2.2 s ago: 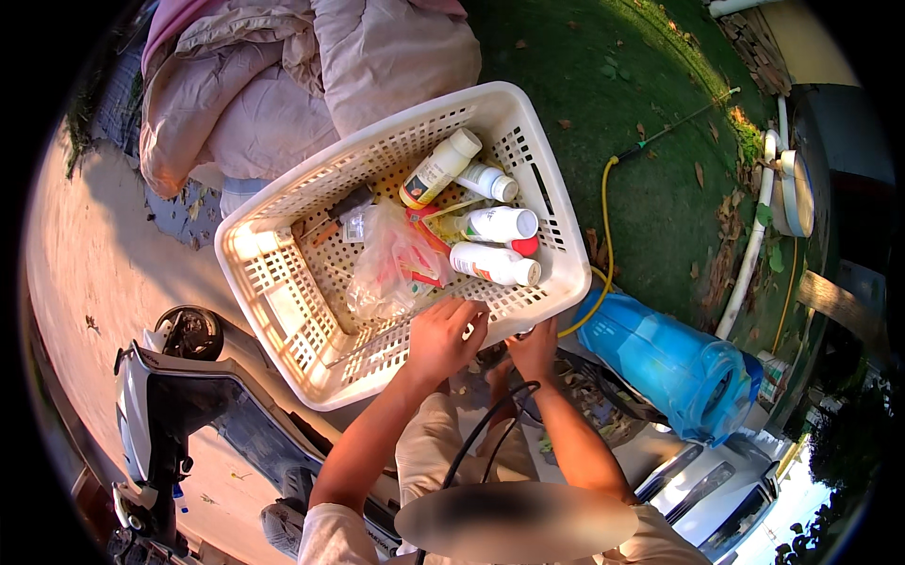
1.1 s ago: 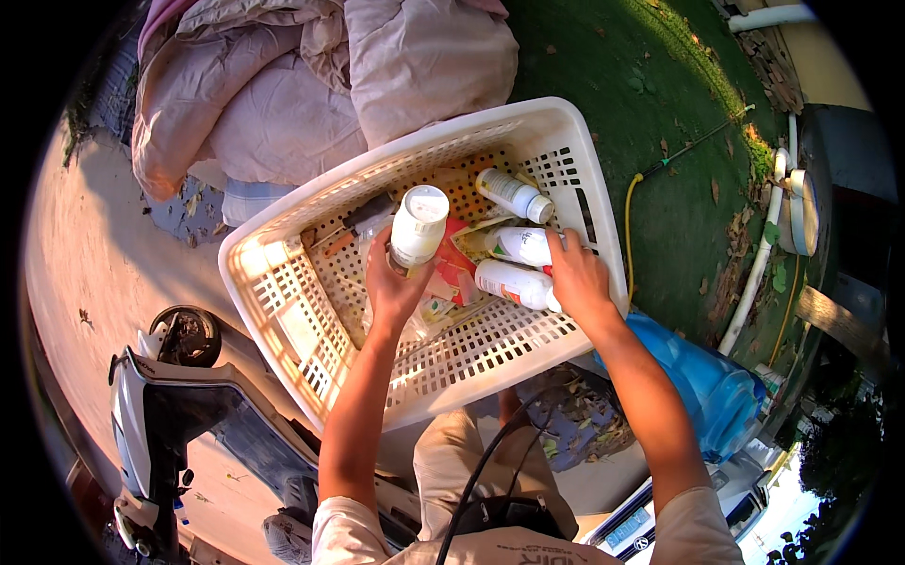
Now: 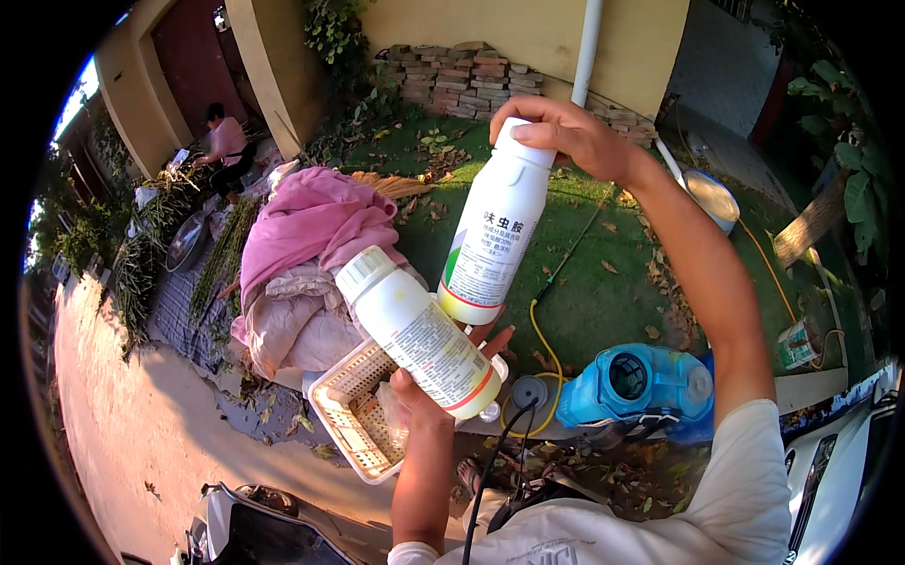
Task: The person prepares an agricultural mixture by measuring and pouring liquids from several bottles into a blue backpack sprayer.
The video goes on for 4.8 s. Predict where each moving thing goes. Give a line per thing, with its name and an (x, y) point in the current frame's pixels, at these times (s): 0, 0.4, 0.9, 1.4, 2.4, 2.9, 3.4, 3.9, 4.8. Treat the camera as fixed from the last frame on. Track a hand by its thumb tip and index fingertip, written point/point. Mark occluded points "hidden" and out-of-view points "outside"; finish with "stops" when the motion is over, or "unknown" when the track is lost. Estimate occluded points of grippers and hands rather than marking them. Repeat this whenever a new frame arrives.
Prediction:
white bottle with yellow and red label band: (420, 336) (477, 358) (475, 376) (461, 398) (312, 456) (327, 438) (358, 454) (364, 449) (369, 415)
white bottle with green diamond label: (495, 226) (563, 218) (549, 226) (523, 270) (417, 343) (401, 366) stops
white bottle with green label and blue neck ring: (455, 352) (455, 352) (455, 352) (455, 352) (455, 352) (455, 352) (451, 355) (441, 349) (420, 236)
left hand: (386, 374)/(448, 296) (453, 417)/(484, 304) (488, 436)/(479, 320) (494, 441)/(441, 341) (333, 464)/(313, 458) (350, 451)/(325, 447) (382, 465)/(356, 459) (389, 458)/(365, 451) (390, 430)/(372, 419)
right hand: (521, 135)/(498, 145) (591, 112)/(547, 120) (586, 126)/(549, 122) (545, 209)/(522, 176) (424, 337)/(424, 321) (409, 367)/(398, 355) (472, 364)/(467, 349) (442, 343)/(443, 328) (389, 176)/(424, 172)

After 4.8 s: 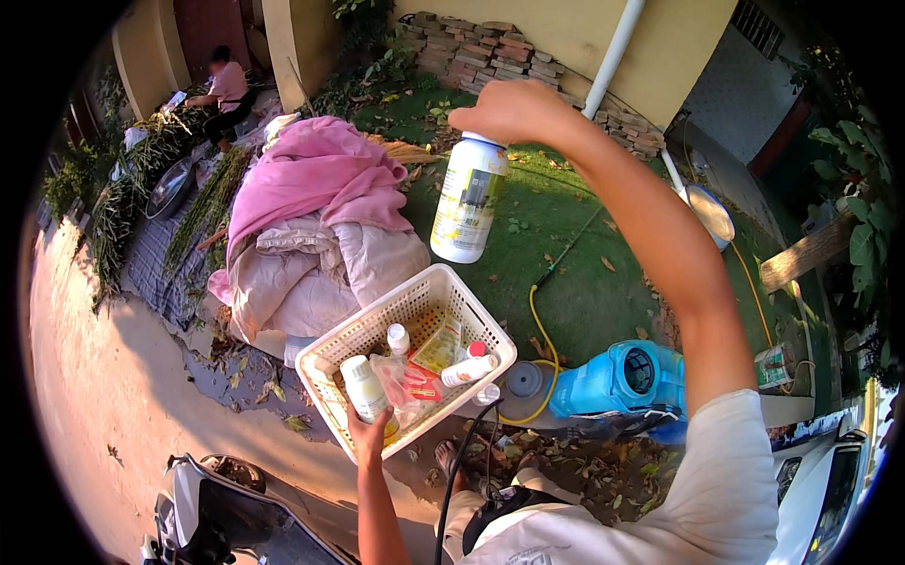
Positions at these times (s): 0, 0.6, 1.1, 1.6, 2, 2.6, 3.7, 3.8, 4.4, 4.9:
white bottle with green label and blue neck ring: (468, 198) (500, 215) (483, 245) (444, 323) (451, 308) (510, 285) (555, 252) (550, 251) (466, 283) (429, 317)
left hand: (388, 410)/(367, 396) (392, 419)/(369, 405) (388, 424)/(366, 414) (388, 419)/(362, 405) (410, 376)/(389, 361) (463, 322)/(487, 306) (513, 356)/(517, 299) (512, 356)/(514, 301) (449, 347)/(423, 319) (397, 454)/(399, 473)
right hand: (457, 123)/(487, 130) (484, 131)/(507, 131) (467, 183)/(497, 181) (447, 310)/(453, 299) (481, 304)/(462, 282) (560, 261)/(529, 252) (610, 150)/(549, 122) (591, 153)/(540, 129) (474, 255)/(460, 226) (434, 323)/(432, 308)

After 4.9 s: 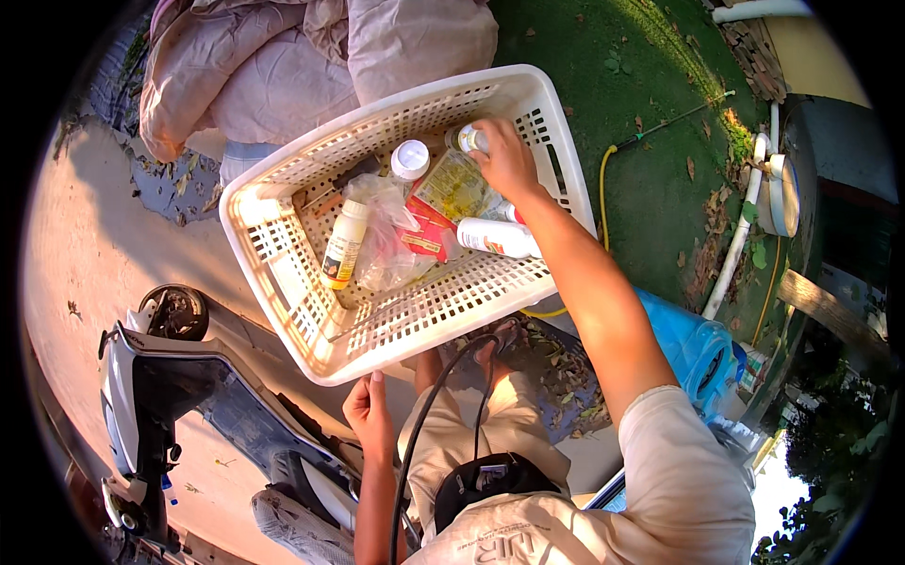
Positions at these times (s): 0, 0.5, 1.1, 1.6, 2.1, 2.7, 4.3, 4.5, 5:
white bottle with green label and blue neck ring: (468, 138) (487, 173) stops
white bottle with orange and red label: (498, 237) (492, 235) (723, 260) hidden hidden (824, 409) (437, 139) stops
small white bottle with magenta label stripe: (506, 212) (506, 212) hidden hidden hidden hidden (503, 213) (544, 221) (866, 364)
red bottle cap: (519, 216) (519, 216) hidden hidden hidden hidden (530, 206) (604, 208) hidden
left hand: (375, 371)/(374, 402) (373, 365)/(375, 395) (646, 385)/(616, 282) (780, 530)/(800, 519) (777, 550)/outside outside/(777, 489) (376, 361)/(376, 350) (444, 315)/(416, 270) (796, 500)/(803, 349)
right hand: (476, 152)/(481, 129) (520, 248)/(527, 220) unknown

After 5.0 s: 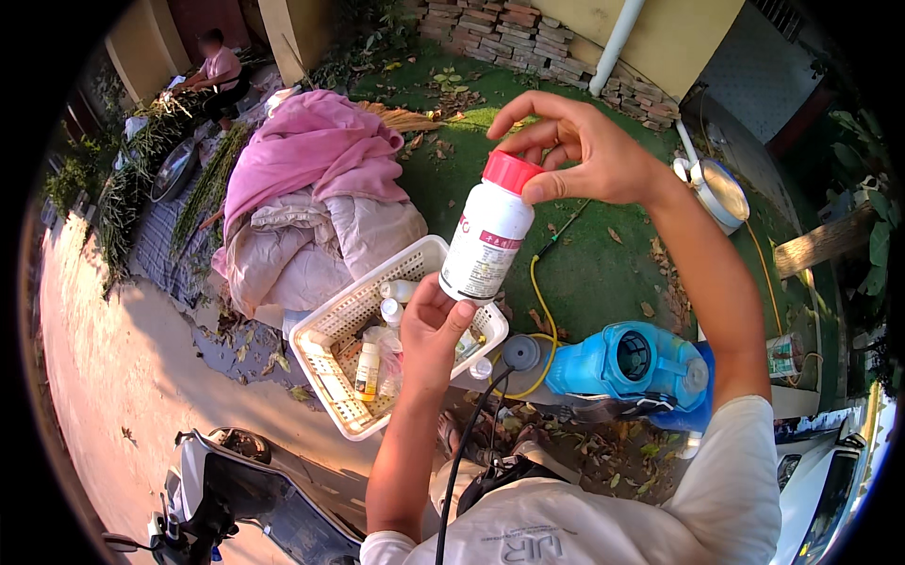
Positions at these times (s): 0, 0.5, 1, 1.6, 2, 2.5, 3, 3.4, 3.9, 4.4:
small white bottle with magenta label stripe: (485, 243) (603, 281) (607, 291) (571, 293) (568, 322) (588, 342) (590, 347) (662, 371) (698, 392) (694, 399)
red bottle cap: (512, 174) (622, 149) (632, 164) (608, 184) (626, 215) (636, 231) (632, 235) (713, 263) (765, 294) (764, 286)
left hand: (468, 305)/(460, 269) (571, 375)/(553, 304) (565, 378)/(547, 306) (560, 353)/(491, 298) (532, 350)/(481, 394) (542, 366)/(557, 432) (561, 385)/(574, 435) (623, 413)/(653, 451) (651, 446)/(676, 463) (626, 435)/(647, 484)
right hand: (526, 208)/(501, 141) (682, 204)/(610, 91) (696, 224)/(628, 106) (678, 254)/(615, 128) (679, 270)/(633, 165) (682, 267)/(618, 191) (685, 277)/(622, 210) (765, 303)/(763, 247) (810, 318)/(821, 269) (805, 326)/(805, 253)

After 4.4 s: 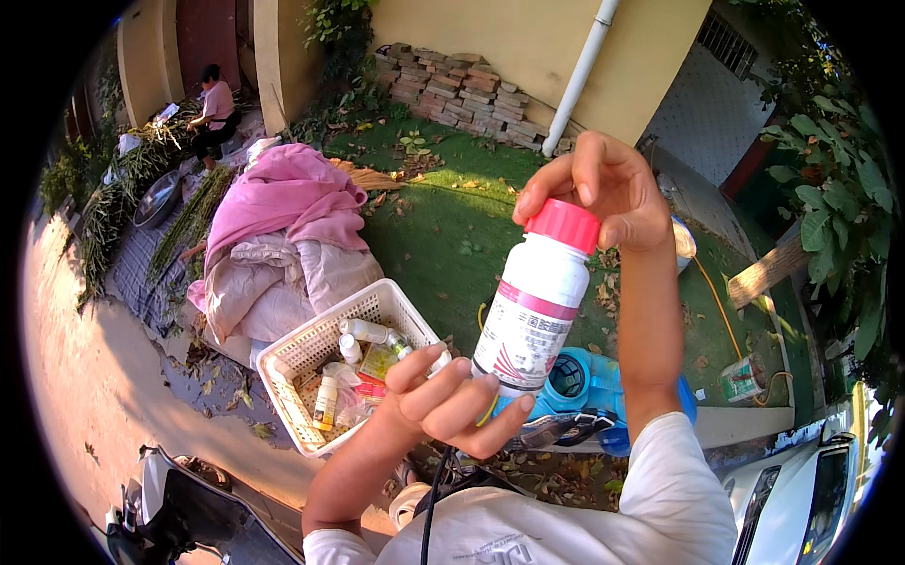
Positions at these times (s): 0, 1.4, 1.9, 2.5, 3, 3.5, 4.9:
small white bottle with magenta label stripe: (530, 315) (467, 270) (460, 272) (465, 269) (463, 274) (445, 292) (438, 348)
red bottle cap: (563, 226) (474, 171) (462, 174) (469, 176) (469, 188) (445, 204) (461, 316)
left hand: (507, 378)/(519, 402) (409, 337)/(452, 288) (412, 336)/(454, 299) (414, 329)/(461, 297) (403, 328)/(458, 293) (473, 316)/(410, 258) (461, 371)/(448, 339)
right hand: (598, 238)/(589, 194) (449, 136)/(478, 156) (436, 140)/(465, 158) (442, 142)/(474, 161) (439, 165)/(482, 170) (418, 219)/(455, 193) (476, 344)/(452, 309)

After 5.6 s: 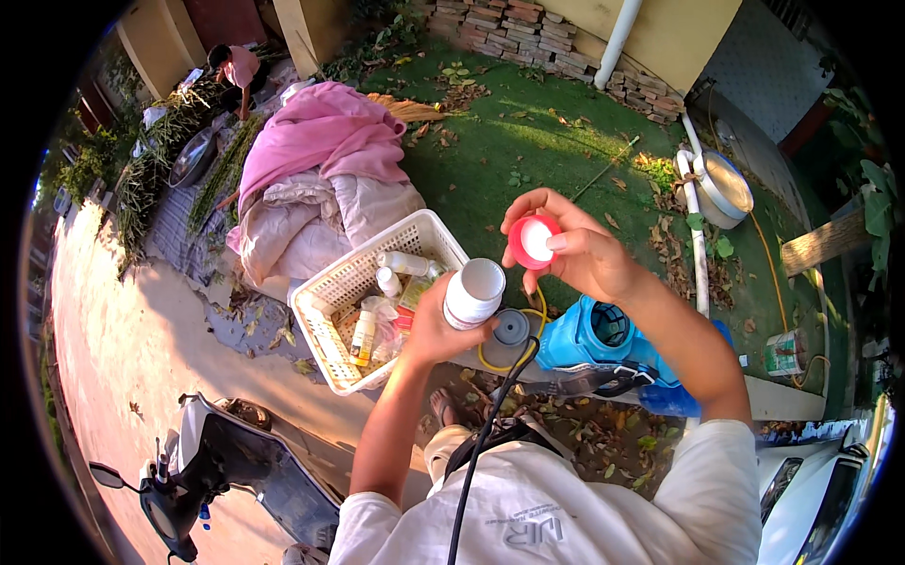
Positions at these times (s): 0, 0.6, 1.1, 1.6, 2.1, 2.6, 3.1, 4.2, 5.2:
small white bottle with magenta label stripe: (472, 295) (486, 346) (516, 371) (509, 360) (505, 358) (437, 365) (376, 365) (433, 295) (609, 174)
red bottle cap: (534, 242) (539, 316) (552, 354) (549, 331) (540, 320) (534, 312) (501, 346) (514, 335) (514, 335)
left hand: (493, 324)/(481, 289) (488, 376)/(487, 339) (509, 394)/(514, 360) (514, 381)/(519, 347) (515, 376)/(515, 344) (463, 376)/(450, 349) (402, 372)/(383, 349) (456, 322)/(447, 290) (655, 238)/(593, 178)
right hand: (544, 244)/(514, 218) (509, 345)/(499, 315) (531, 373)/(520, 348) (526, 344)/(511, 327) (521, 342)/(520, 330) (533, 306)/(522, 292) (490, 346)/(501, 337) (540, 373)/(536, 365) (602, 334)/(611, 320)

